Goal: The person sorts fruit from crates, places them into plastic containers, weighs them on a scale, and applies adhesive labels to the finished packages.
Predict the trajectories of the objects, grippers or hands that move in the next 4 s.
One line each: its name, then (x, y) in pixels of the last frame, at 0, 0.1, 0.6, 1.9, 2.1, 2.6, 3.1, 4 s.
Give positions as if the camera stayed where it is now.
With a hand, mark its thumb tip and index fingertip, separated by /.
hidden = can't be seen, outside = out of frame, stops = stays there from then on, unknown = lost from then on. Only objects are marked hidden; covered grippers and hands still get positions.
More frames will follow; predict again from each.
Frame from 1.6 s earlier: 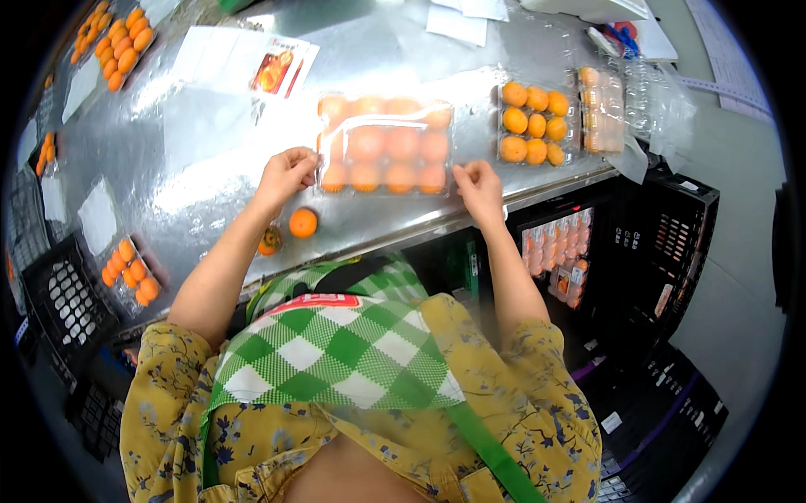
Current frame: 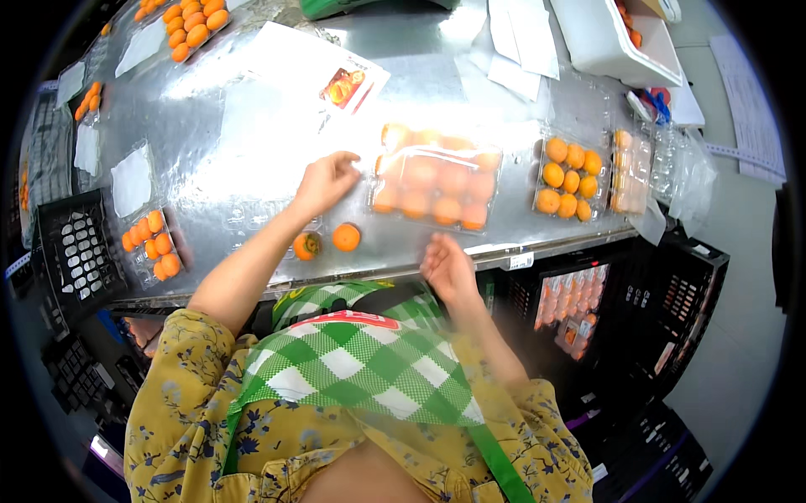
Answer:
fruit picture adhesive label: (344, 87) (344, 87) (332, 67) (352, 126) (360, 113) (348, 107) (348, 111) (352, 118)
white label backing strip: (315, 68) (315, 68) (293, 48) (317, 61) (323, 58) (320, 58) (318, 61) (317, 67)
left hand: (359, 188)/(362, 172) (352, 163)/(352, 151) (349, 122)/(331, 92) (328, 89)/(339, 92) (327, 95)/(351, 95) (337, 124)/(345, 125) (342, 125)/(348, 119) (349, 126)/(355, 126)
right hand: (448, 231)/(441, 234) (440, 234)/(432, 238) (348, 60)/(362, 39) (354, 115)/(349, 89) (357, 106)/(354, 85) (348, 123)/(349, 110) (350, 121)/(353, 113) (359, 122)/(363, 120)

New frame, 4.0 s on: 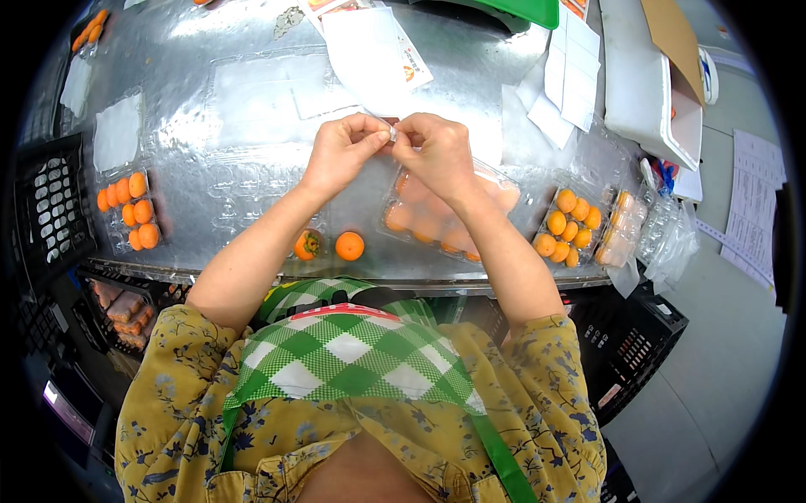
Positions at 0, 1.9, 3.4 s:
fruit picture adhesive label: (390, 127) (423, 244) (451, 201)
white label backing strip: (369, 60) (392, 74) (392, 74)
left hand: (385, 135)/(390, 135) (404, 249)/(403, 249) (428, 185)/(426, 177)
right hand: (398, 136)/(402, 134) (449, 255)/(482, 231) (489, 214)/(495, 230)

